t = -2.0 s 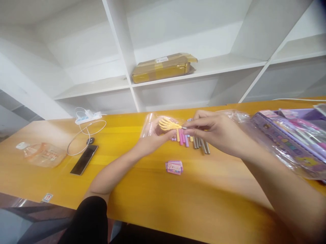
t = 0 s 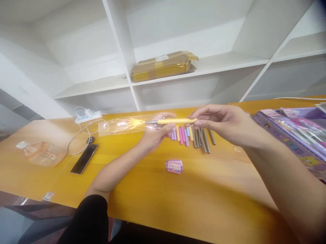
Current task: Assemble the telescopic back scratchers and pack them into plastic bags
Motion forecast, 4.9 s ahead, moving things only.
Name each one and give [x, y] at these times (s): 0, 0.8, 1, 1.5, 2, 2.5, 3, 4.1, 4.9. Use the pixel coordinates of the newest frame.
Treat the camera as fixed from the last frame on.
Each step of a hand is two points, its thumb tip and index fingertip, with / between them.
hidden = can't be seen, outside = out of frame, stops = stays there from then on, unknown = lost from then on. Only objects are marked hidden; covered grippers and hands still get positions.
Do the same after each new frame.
yellow back scratcher: [160, 122] [151, 128] [155, 133] [158, 133] [158, 119] [157, 117] [158, 119] [155, 120] [155, 117]
clear plastic bag: [138, 125] [146, 128] [153, 133] [155, 134] [155, 120] [156, 120] [158, 120] [148, 118] [149, 116]
left hand: [177, 124]/[175, 118] [193, 151]/[185, 147] [194, 157]/[181, 154] unknown
right hand: [192, 122]/[191, 122] [181, 137]/[183, 139] [179, 144]/[183, 142] [179, 142]/[181, 142] [192, 134]/[186, 130] [189, 142]/[185, 128] [191, 148]/[190, 150] [181, 134]/[184, 136] [181, 130]/[187, 133]

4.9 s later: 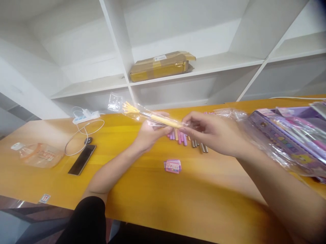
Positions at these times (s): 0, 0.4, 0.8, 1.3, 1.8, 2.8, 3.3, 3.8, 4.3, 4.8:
yellow back scratcher: [152, 117] [155, 118] [154, 117] [153, 117] [161, 111] [164, 114] [168, 114] [169, 119] [157, 172] [158, 182]
clear plastic bag: [146, 116] [151, 117] [151, 117] [149, 115] [158, 108] [158, 104] [163, 104] [168, 113] [155, 169] [158, 179]
left hand: [176, 129]/[169, 118] [177, 131]/[171, 122] [178, 132]/[173, 122] [181, 136]/[180, 133] [179, 134]/[177, 128] [179, 144]/[179, 146] [176, 143]/[180, 147] [163, 120]/[164, 115] [153, 133]/[150, 131] [157, 147]/[157, 141]
right hand: [178, 131]/[184, 133] [179, 127]/[186, 136] [177, 129]/[186, 134] [180, 128]/[186, 135] [178, 131]/[179, 140] [182, 137]/[186, 151] [184, 136]/[183, 152] [175, 145]/[187, 152] [168, 191]/[174, 197] [173, 169]/[175, 164]

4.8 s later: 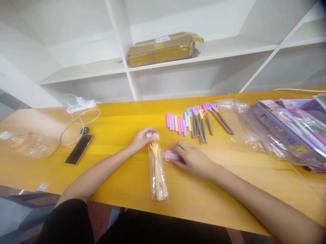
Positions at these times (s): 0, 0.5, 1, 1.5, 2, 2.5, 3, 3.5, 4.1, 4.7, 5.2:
yellow back scratcher: [156, 171] [158, 172] [163, 186] [161, 189] [164, 194] [165, 193] [166, 193] [166, 192] [165, 188] stops
clear plastic bag: [157, 168] [159, 170] [163, 186] [162, 188] [164, 191] [165, 190] [166, 190] [166, 189] [165, 185] stops
pink label card: [171, 156] [176, 155] [179, 138] [179, 142] [166, 157] [168, 154] [176, 143] [176, 137] [174, 139] [172, 141] [170, 145]
left hand: [156, 137]/[156, 132] [157, 142]/[159, 134] [163, 150]/[166, 141] [164, 146]/[166, 148] [165, 148]/[167, 148] [165, 155]/[170, 143] [167, 155]/[166, 146] [168, 157]/[173, 145] [163, 152]/[171, 139] [157, 145]/[169, 139] [158, 145]/[170, 138]
right hand: [172, 159]/[174, 154] [177, 152]/[180, 154] [181, 141]/[184, 142] [180, 145]/[182, 142] [174, 159]/[167, 157] [176, 157]/[174, 160] [178, 145]/[183, 149] [181, 141]/[184, 140] [179, 144]/[181, 140] [179, 144]/[176, 140] [179, 146]/[172, 142]

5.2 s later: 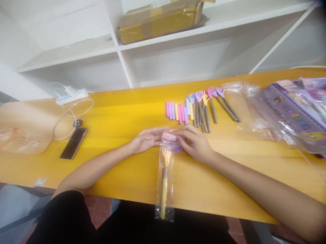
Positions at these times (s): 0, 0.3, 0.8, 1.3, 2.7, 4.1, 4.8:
pink label card: [169, 138] [168, 141] [168, 142] [169, 145] [165, 145] stops
left hand: [156, 137]/[169, 129] [156, 138]/[170, 129] [157, 139]/[171, 130] [166, 147]/[171, 133] [166, 148]/[166, 145] [164, 150]/[168, 146] [163, 147]/[168, 143]
right hand: [179, 137]/[171, 134] [177, 141]/[168, 136] [177, 142]/[168, 135] [177, 140]/[174, 140] [172, 152]/[167, 151] [177, 149]/[172, 152] [178, 150]/[181, 156]

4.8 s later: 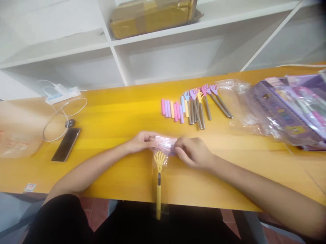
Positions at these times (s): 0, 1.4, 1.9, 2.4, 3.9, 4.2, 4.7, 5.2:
yellow back scratcher: [159, 184] [325, 117] [319, 111] stops
clear plastic bag: [160, 180] [323, 116] [318, 110] stops
pink label card: [162, 143] [291, 80] stops
pink handle grip: [163, 106] [163, 106] [163, 106] [163, 106] [163, 106] [164, 106] [147, 121] [154, 143]
pink claw with metal rod: [207, 103] [207, 103] [207, 103] [207, 103] [225, 95] [222, 95] [236, 80] [213, 141]
left hand: [160, 145]/[165, 141] [154, 138]/[162, 143] [155, 139]/[162, 142] [155, 140]/[161, 143] [166, 117]/[163, 96] [166, 117]/[164, 97] [148, 118]/[152, 112] [156, 143]/[159, 140]
right hand: [174, 148]/[178, 153] [304, 106]/[313, 110] outside/[314, 79] [222, 104]/[221, 104] [209, 109]/[211, 114] [207, 111]/[211, 115] [220, 99]/[220, 105] [190, 132]/[188, 134]

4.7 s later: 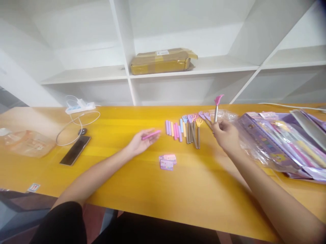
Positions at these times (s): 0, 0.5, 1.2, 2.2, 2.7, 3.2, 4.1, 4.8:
pink handle grip: [151, 135] [156, 154] [156, 156] [154, 151] [154, 152] [154, 152] [154, 154] [153, 156]
pink claw with metal rod: [216, 112] [192, 150] [182, 154] [186, 142] [184, 144] [181, 144] [174, 148] [165, 153]
left hand: [152, 133]/[155, 128] [157, 154]/[160, 153] [159, 156]/[161, 158] [157, 150]/[158, 152] [158, 151]/[158, 153] [158, 151]/[158, 154] [158, 153]/[158, 156] [159, 157]/[158, 159]
right hand: [211, 124]/[213, 129] [186, 148]/[184, 150] [184, 152]/[181, 157] [218, 132]/[210, 130] [213, 133]/[205, 139] [208, 134]/[203, 141] [193, 145]/[191, 143] [182, 154]/[181, 147]

